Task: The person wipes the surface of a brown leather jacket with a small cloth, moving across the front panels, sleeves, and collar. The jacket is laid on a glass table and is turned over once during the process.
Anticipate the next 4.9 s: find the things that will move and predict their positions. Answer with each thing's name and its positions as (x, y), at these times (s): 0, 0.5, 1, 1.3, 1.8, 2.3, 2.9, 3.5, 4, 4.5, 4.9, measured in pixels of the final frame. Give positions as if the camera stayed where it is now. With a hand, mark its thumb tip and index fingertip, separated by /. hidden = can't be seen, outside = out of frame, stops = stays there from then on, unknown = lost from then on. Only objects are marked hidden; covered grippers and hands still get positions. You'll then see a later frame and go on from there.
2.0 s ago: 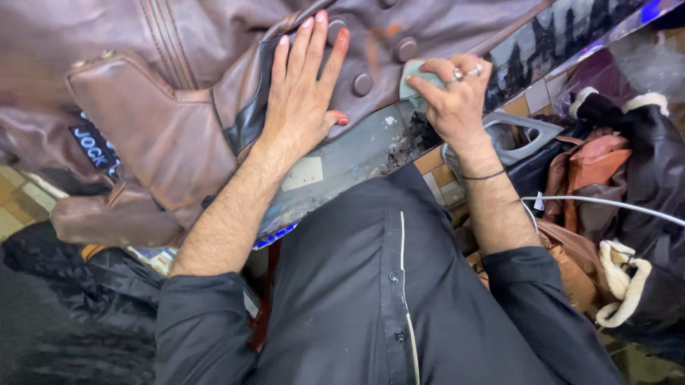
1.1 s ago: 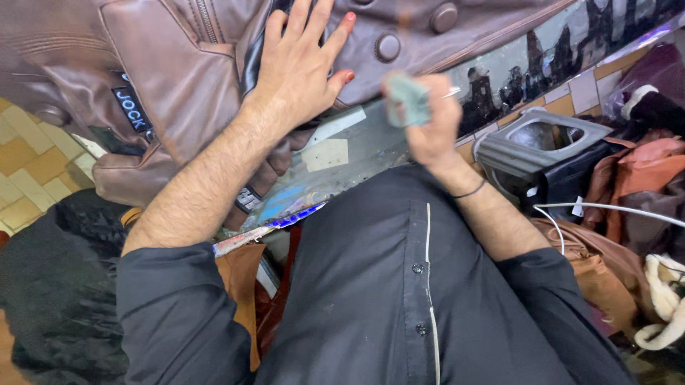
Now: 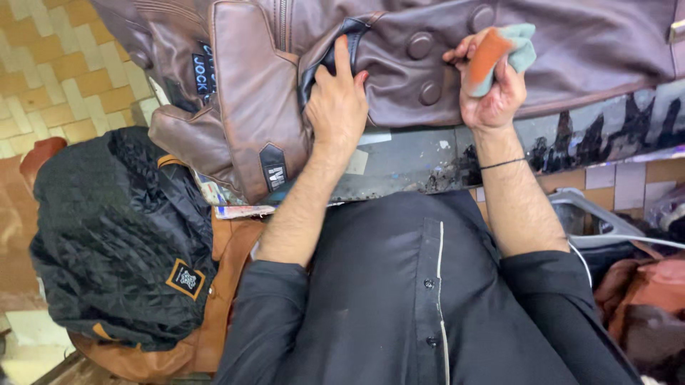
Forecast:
brown leather jacket: (342, 53) (338, 56) (328, 68) (336, 74) (334, 61) (332, 38) (341, 34) (347, 22) (355, 17) (359, 20) (352, 16)
small green cloth with orange stain: (500, 56) (478, 44) (462, 49) (486, 40) (593, 59) (590, 68) (481, 93) (423, 81) (437, 106) (430, 91) (446, 97)
left hand: (365, 74)/(339, 35) (348, 114)/(315, 94) (339, 94)/(321, 94) (325, 71)/(309, 72) (391, 106)/(387, 25) (401, 104)/(401, 30) (402, 122)/(404, 35) (397, 132)/(393, 41) (388, 107)/(385, 60) (391, 114)/(379, 50) (391, 116)/(378, 51)
right hand: (508, 53)/(480, 49) (488, 44)/(458, 39) (472, 47)/(445, 42) (493, 40)/(471, 26) (612, 64)/(582, 47) (611, 57)/(621, 50) (462, 94)/(470, 89) (436, 80)/(448, 57) (443, 105)/(456, 90) (438, 93)/(449, 75) (445, 110)/(453, 90)

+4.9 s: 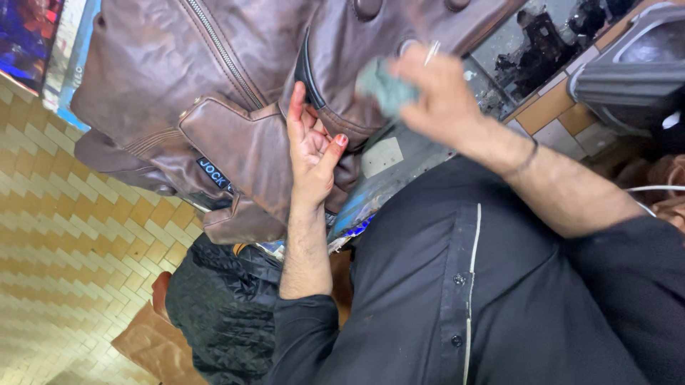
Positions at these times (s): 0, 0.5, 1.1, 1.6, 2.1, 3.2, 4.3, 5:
brown leather jacket: (252, 80) (254, 72) (251, 74) (249, 67) (244, 61) (248, 74) (250, 62) (255, 60)
small green cloth with orange stain: (385, 86) (415, 51) (353, 47) (348, 86) outside (372, 33) outside outside
left hand: (346, 136)/(298, 84) (329, 106)/(285, 76) (320, 117)/(284, 88) (321, 116)/(284, 87) (337, 56)/(300, 19) (331, 60)/(273, 35) (334, 56)/(290, 30) (364, 70)/(338, 40)
right hand: (392, 97)/(386, 75) (406, 54)/(409, 34) (354, 65)/(345, 43) (363, 76)/(340, 55) outside (387, 24)/(368, 29) outside outside

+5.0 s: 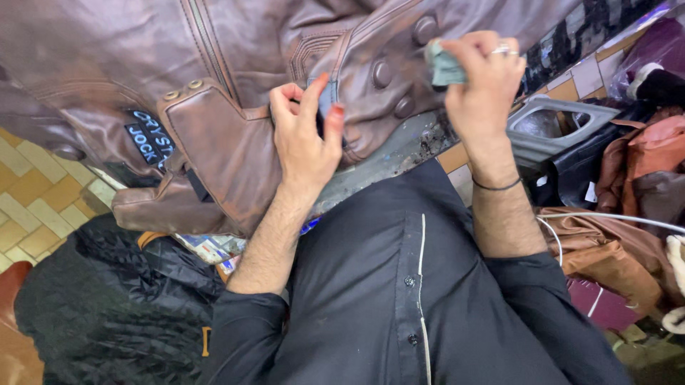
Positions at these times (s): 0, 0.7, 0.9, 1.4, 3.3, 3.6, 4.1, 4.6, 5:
small green cloth with orange stain: (445, 63) (411, 87) (441, 74) (452, 67) (451, 31) (409, 89) (403, 76) (420, 68) (403, 74)
left hand: (341, 109)/(324, 78) (347, 117)/(334, 82) (362, 133)/(336, 95) (379, 143)/(359, 95) (359, 141)/(329, 69) stops
right hand: (456, 75)/(434, 51) (433, 91)/(417, 66) (446, 93)/(436, 59) (462, 82)/(453, 51) (458, 23)/(469, 19) (436, 77)/(424, 64) (416, 80)/(397, 73) (439, 74)/(417, 70) (430, 71)/(407, 59)

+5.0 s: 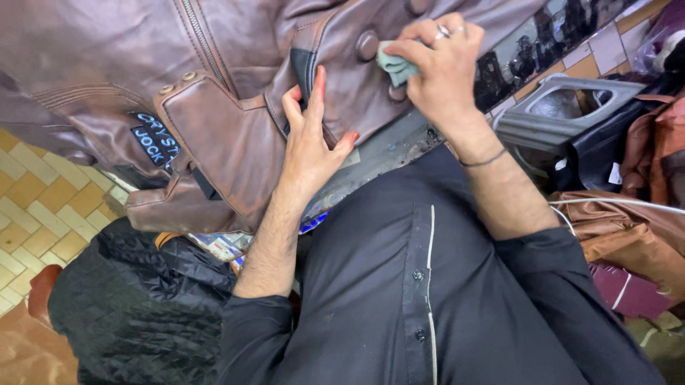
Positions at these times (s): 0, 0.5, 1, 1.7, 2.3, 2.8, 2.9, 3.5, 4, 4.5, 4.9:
small green cloth with orange stain: (396, 63) (397, 58) (424, 82) (410, 120) (483, 79) (441, 24) (444, 26) outside (439, 4) (418, 52) (411, 53)
right hand: (424, 58)/(398, 47) (424, 63)/(397, 55) (426, 76)/(414, 78) (426, 122)/(410, 100) (476, 76)/(483, 59) (445, 23)/(450, 3) (452, 27)/(454, 4) outside (463, 3)/(438, 3) (420, 50)/(418, 33) (414, 49)/(420, 39)

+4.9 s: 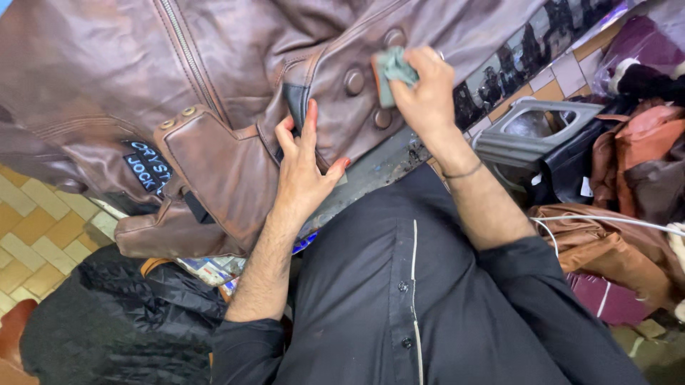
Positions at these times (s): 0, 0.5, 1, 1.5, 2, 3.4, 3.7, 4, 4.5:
brown leather jacket: (219, 91) (227, 91) (225, 94) (231, 92) (233, 95) (221, 80) (221, 78) (229, 84) (247, 112)
small green cloth with orange stain: (394, 73) (376, 54) (392, 55) (353, 83) (362, 124) (486, 53) (489, 53) (603, 11) outside
left hand: (348, 162)/(309, 98) (349, 165)/(313, 100) (338, 149)/(314, 103) (313, 137)/(285, 103) (311, 140)/(278, 105) (318, 105)/(297, 56) (323, 117)/(296, 66) (333, 142)/(298, 107) (362, 192)/(333, 185)
right hand: (396, 70)/(402, 60) (394, 65)/(376, 44) (402, 61)/(394, 39) (362, 93)/(348, 74) (375, 113)/(357, 107) (466, 44)/(474, 32) (469, 53)/(475, 37) (584, 4)/outside outside

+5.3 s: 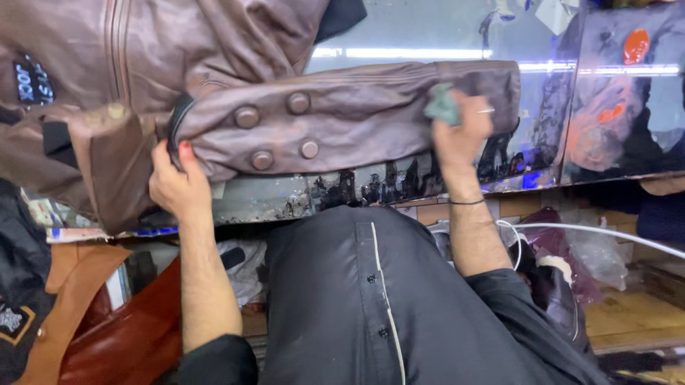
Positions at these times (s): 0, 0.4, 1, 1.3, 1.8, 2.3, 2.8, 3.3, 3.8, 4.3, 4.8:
brown leather jacket: (177, 91) (182, 90) (210, 98) (210, 99) (168, 110) (93, 116) (155, 128) (160, 115) (182, 136) (189, 114) (206, 24)
small green cloth with orange stain: (442, 105) (468, 96) (562, 62) (501, 60) (440, 92) (333, 148) stops
left hand: (186, 144)/(169, 141) (194, 130)/(175, 127) (228, 158)/(208, 150) (259, 217)/(237, 212) (163, 218)/(165, 205) outside (170, 236)/(183, 215) (184, 235)/(172, 203) (47, 183)/(35, 188) outside (42, 4)/(41, 7)
right hand: (429, 107)/(437, 100) (455, 107)/(465, 94) (562, 56)/(577, 57) (522, 67)/(523, 47) (452, 64)/(464, 43) (358, 26)/outside outside (113, 186)/(85, 163) outside (473, 195)/(480, 170) (414, 196)/(415, 182)

